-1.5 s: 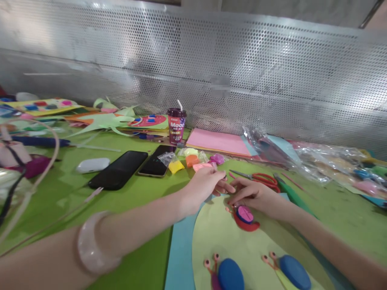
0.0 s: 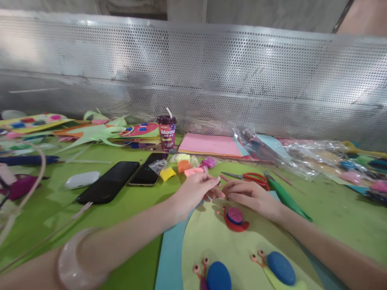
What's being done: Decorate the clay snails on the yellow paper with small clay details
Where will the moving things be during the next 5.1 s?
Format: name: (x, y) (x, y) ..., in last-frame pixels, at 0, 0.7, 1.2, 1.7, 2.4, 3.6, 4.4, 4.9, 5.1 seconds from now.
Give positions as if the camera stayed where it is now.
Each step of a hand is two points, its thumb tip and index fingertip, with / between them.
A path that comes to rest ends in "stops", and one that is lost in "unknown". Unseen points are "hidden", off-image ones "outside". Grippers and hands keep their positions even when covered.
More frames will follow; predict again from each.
thin pink sculpting tool: (224, 179) (230, 179) (230, 180) (230, 180) (231, 180) (233, 181) (230, 180) stops
small black clay piece: hidden (229, 192) (229, 192) (228, 191) (228, 192) (231, 192) (226, 187) (222, 181) (221, 181)
left hand: (221, 179)/(219, 187) (231, 190)/(228, 199) (229, 189)/(226, 197) (229, 188)/(226, 197) (228, 189)/(226, 197) (231, 188)/(229, 196) (227, 183)/(223, 193) (220, 176)/(219, 185) (221, 176)/(220, 184)
right hand: (228, 195)/(225, 203) (235, 192)/(229, 195) (235, 193)/(232, 195) (234, 194)/(229, 192) (233, 192)/(233, 193) (234, 193)/(235, 195) (235, 190)/(230, 192) (223, 202)/(222, 207) (218, 207)/(216, 213)

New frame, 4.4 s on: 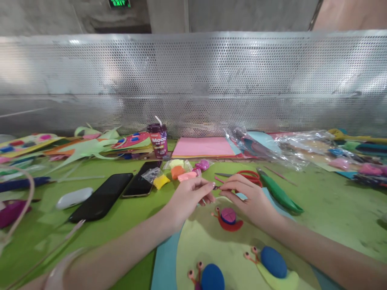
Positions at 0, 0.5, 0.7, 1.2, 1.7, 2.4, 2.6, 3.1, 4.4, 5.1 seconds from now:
thin pink sculpting tool: (220, 180) (220, 181) (220, 183) (214, 183) hidden hidden hidden (212, 185) (223, 183) (226, 181)
small black clay piece: (216, 188) (212, 182) (211, 182) hidden hidden hidden hidden hidden (209, 179) (217, 186)
left hand: (216, 183)/(214, 193) (210, 177)/(210, 186) (210, 177)/(210, 186) (209, 178)/(209, 188) (209, 178)/(210, 187) (209, 179)/(209, 189) (209, 178)/(208, 189) (209, 179)/(209, 188) (210, 178)/(210, 185) (217, 185)/(214, 191)
right hand: (225, 190)/(220, 192) (215, 203)/(214, 207) (211, 208)/(210, 214) (210, 206)/(208, 215) (209, 207)/(208, 212) (211, 208)/(208, 214) (209, 205)/(211, 215) (208, 207)/(230, 225) (227, 197)/(234, 212) (227, 195)/(223, 194)

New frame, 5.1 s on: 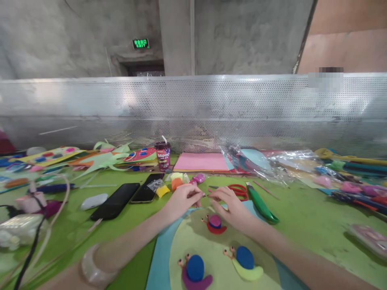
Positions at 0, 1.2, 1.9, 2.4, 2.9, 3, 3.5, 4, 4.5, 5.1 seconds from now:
small black clay piece: (205, 195) (210, 202) (210, 201) (209, 199) (211, 202) (210, 202) (209, 202) (209, 199) (210, 196) (210, 201)
left hand: (204, 194)/(202, 199) (212, 202)/(211, 205) (211, 201)/(206, 206) (209, 199)/(206, 203) (210, 201)/(208, 207) (211, 202)/(209, 209) (210, 203)/(207, 213) (208, 199)/(206, 210) (209, 199)/(208, 210) (210, 200)/(210, 209)
right hand: (212, 202)/(209, 201) (214, 203)/(209, 201) (214, 203)/(211, 203) (216, 200)/(212, 202) (212, 202)/(211, 202) (211, 203)/(211, 203) (211, 205)/(211, 204) (214, 199)/(211, 202) (217, 193)/(215, 195) (213, 201)/(212, 200)

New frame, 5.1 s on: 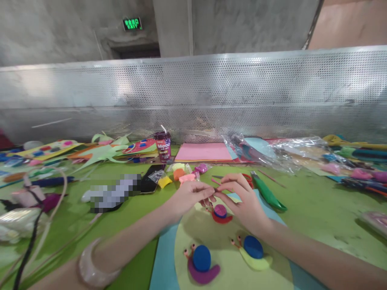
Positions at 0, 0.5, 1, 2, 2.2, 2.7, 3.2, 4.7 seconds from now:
left hand: (216, 191)/(216, 200) (216, 191)/(214, 199) (216, 191)/(214, 196) (214, 189)/(212, 193) (215, 188)/(215, 191) (216, 191)/(215, 194) stops
right hand: (219, 191)/(218, 191) (219, 192)/(214, 191) (219, 192)/(216, 192) (224, 185)/(222, 185) (224, 185)/(222, 186) (219, 191)/(214, 188) stops

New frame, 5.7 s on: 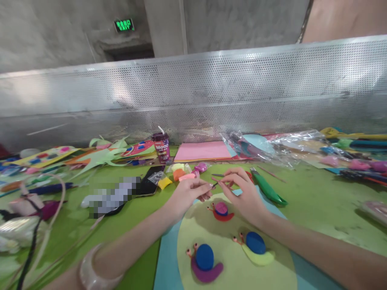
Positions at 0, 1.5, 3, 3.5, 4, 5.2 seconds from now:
thin pink sculpting tool: (215, 180) (214, 181) (221, 203) stops
small black clay piece: (215, 185) (215, 191) (214, 202) (213, 207) stops
left hand: (213, 185)/(211, 192) (215, 192)/(214, 194) (215, 204)/(216, 206) (213, 207)/(214, 208) stops
right hand: (224, 184)/(222, 185) (217, 191)/(216, 190) (218, 208)/(222, 206) (217, 210)/(221, 208) stops

